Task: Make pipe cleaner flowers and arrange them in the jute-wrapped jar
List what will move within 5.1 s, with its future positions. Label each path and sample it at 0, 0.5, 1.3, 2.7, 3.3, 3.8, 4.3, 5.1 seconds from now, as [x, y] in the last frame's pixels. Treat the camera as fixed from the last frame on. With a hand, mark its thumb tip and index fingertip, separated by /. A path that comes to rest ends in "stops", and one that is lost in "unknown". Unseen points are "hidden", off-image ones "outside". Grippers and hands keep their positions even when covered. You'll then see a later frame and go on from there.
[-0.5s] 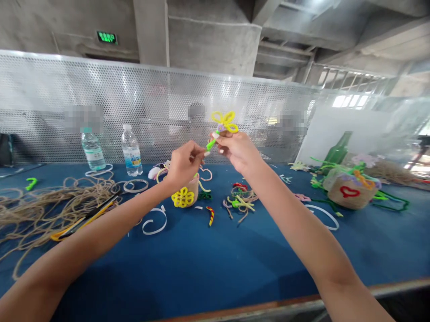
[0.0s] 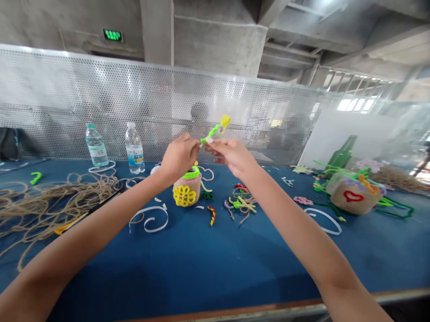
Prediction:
yellow pipe cleaner flower with green stem: [218, 128] [234, 125] [241, 126] [252, 114] [268, 129] [316, 174] [292, 173] [275, 166]
pale pink pipe cleaner: hidden hidden hidden hidden hidden hidden [256, 181] [243, 150]
left hand: [200, 147]/[201, 154] [208, 143]/[205, 152] [204, 145]/[212, 149] [217, 135]/[211, 142] [229, 159]/[232, 166] unknown
right hand: [205, 138]/[209, 145] [206, 134]/[211, 141] [204, 133]/[212, 148] [212, 123]/[221, 145] [238, 146]/[247, 161] [292, 173]/[291, 177] [271, 180]/[273, 183] [266, 177]/[268, 177]

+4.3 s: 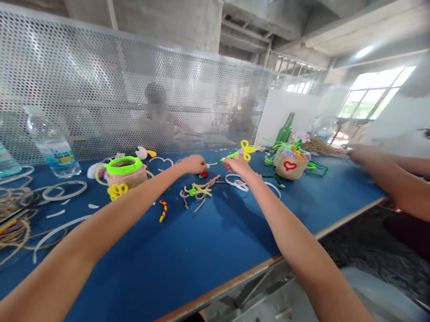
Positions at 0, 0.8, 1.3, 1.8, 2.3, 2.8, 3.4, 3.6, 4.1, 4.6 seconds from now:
yellow pipe cleaner flower with green stem: [239, 153] [223, 148] [193, 152] [193, 158] [194, 168] [193, 173] [191, 174] [192, 173] [201, 155] [202, 155]
pale pink pipe cleaner: [210, 165] [190, 134] [190, 161] [191, 160] [192, 171] [191, 171] [190, 171] [191, 169] [202, 160] [198, 165]
left hand: [215, 168]/[212, 166] [195, 136]/[196, 138] [191, 163]/[197, 162] [193, 160]/[194, 166] [188, 169]/[191, 173] [187, 173]/[184, 178] [185, 174]/[184, 180] [189, 175]/[184, 180] [190, 162]/[189, 158] [199, 176]/[203, 181]
right hand: [223, 162]/[224, 165] [216, 160]/[218, 160] [189, 168]/[192, 171] [186, 175]/[190, 178] [197, 169]/[196, 154] [197, 177]/[193, 168] [192, 179]/[194, 170] [192, 177]/[196, 168] [198, 161]/[204, 153] [203, 158]/[205, 154]

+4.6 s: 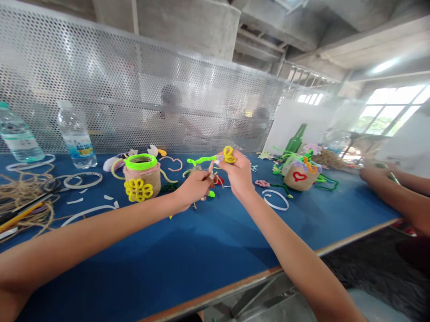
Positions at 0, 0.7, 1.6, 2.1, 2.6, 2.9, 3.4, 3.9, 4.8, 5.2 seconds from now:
yellow pipe cleaner flower with green stem: [216, 157] [211, 166] [211, 164] [205, 202] [182, 206] [169, 209] [193, 228] [194, 227] [158, 219] [172, 203]
pale pink pipe cleaner: [212, 166] [205, 169] hidden hidden hidden [171, 207] hidden hidden hidden [169, 200]
left hand: [212, 178]/[216, 183] [198, 164]/[196, 169] [197, 154]/[198, 157] [189, 212]/[189, 208] [167, 206]/[172, 210] [166, 207]/[169, 218] [158, 233]/[168, 226] [154, 226]/[169, 220] [165, 206]/[160, 215] [163, 204]/[162, 214]
right hand: [217, 160]/[220, 156] [214, 171]/[213, 168] [222, 156]/[205, 156] [198, 197]/[196, 203] [178, 213]/[186, 212] [178, 205]/[176, 212] [174, 228]/[168, 227] [179, 218]/[177, 227] [169, 217]/[168, 224] [177, 202]/[174, 209]

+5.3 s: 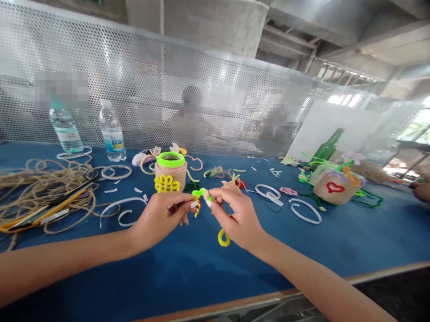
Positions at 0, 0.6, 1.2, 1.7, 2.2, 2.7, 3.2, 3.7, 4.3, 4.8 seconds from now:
yellow pipe cleaner flower with green stem: [215, 215] [217, 229] [199, 204] [206, 194] [200, 217] [222, 199] [203, 161] [174, 121] [157, 144] [169, 138]
pale pink pipe cleaner: [206, 195] hidden hidden [208, 195] [204, 187] [200, 177] [197, 168] [168, 128] hidden hidden
left hand: [194, 203]/[197, 210] [187, 203]/[194, 200] [197, 200]/[191, 212] [194, 205]/[200, 189] [193, 219]/[198, 212] [202, 224]/[190, 241] [191, 189]/[193, 190] [160, 145]/[169, 148] [160, 148]/[154, 134] [170, 142]/[174, 128]
right hand: [213, 200]/[209, 203] [206, 212]/[203, 218] [209, 207]/[200, 208] [213, 198]/[206, 200] [203, 215]/[199, 223] [207, 221]/[200, 217] [221, 184]/[227, 152] [155, 135]/[153, 134] [163, 155]/[165, 152] [169, 148]/[169, 147]

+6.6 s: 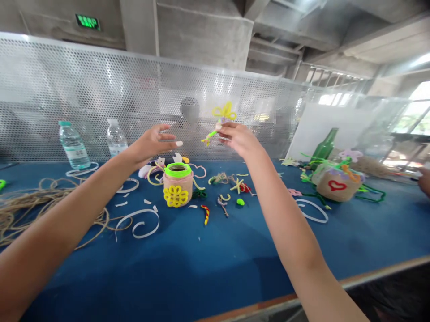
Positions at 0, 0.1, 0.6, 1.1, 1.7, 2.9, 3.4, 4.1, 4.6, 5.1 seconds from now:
yellow pipe cleaner flower with green stem: [220, 121] [216, 123] [186, 137] [165, 129] [162, 129] hidden hidden hidden hidden hidden
pale pink pipe cleaner: [214, 132] [213, 136] [194, 135] [171, 134] [169, 138] hidden hidden hidden hidden hidden
red pipe cleaner flower: [245, 189] [245, 189] [245, 189] [245, 189] [245, 189] [245, 189] [245, 189] [245, 189] [246, 185] [249, 169]
small green pipe cleaner piece: hidden hidden hidden hidden hidden hidden [353, 166] [249, 175] [247, 176] hidden
pale yellow pipe cleaner scraps: [237, 185] [237, 185] [237, 185] [237, 185] [237, 185] [237, 185] [237, 185] [237, 185] [229, 188] [226, 186]
left hand: [179, 144]/[170, 126] [182, 145]/[176, 129] [191, 140]/[190, 142] [169, 129]/[165, 133] [166, 128]/[164, 131] unknown
right hand: [215, 129]/[217, 127] [214, 131]/[217, 130] [187, 146]/[189, 145] [181, 148]/[178, 151] [176, 158]/[175, 155] [357, 191]/[362, 206] [353, 176]/[347, 176] [253, 180]/[247, 174] [252, 187]/[252, 186] [253, 169]/[258, 168]

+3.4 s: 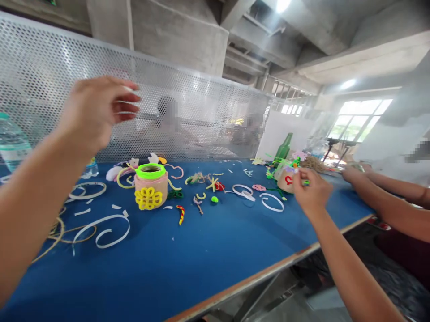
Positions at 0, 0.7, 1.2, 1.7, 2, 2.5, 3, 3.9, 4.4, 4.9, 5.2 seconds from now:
red pipe cleaner flower: [219, 186] [219, 186] [220, 184] [221, 169] [220, 163] [228, 158] [224, 152] [222, 150] [223, 153] stops
small green pipe cleaner piece: [296, 165] [222, 175] [220, 176] hidden hidden hidden [216, 188] stops
pale yellow pipe cleaner scraps: [213, 183] [213, 183] [204, 188] [201, 186] stops
left hand: [131, 95]/[141, 95] [216, 189]/[220, 183] [210, 186]/[209, 184] [222, 167]/[221, 168] [221, 170]/[221, 166] [212, 174]/[216, 172] [219, 152]/[220, 155] [216, 156]/[222, 149] [216, 159]/[222, 154] [214, 160]/[220, 144] [218, 154]/[220, 152]
right hand: [298, 174]/[294, 173] [227, 180]/[222, 175] [226, 186]/[226, 185] [225, 169]/[230, 169] [224, 163]/[228, 162] [229, 157]/[231, 154] [227, 154]/[228, 153] [220, 156]/[219, 156] [223, 153]/[224, 155] [218, 156]/[224, 160] [221, 152]/[221, 156]

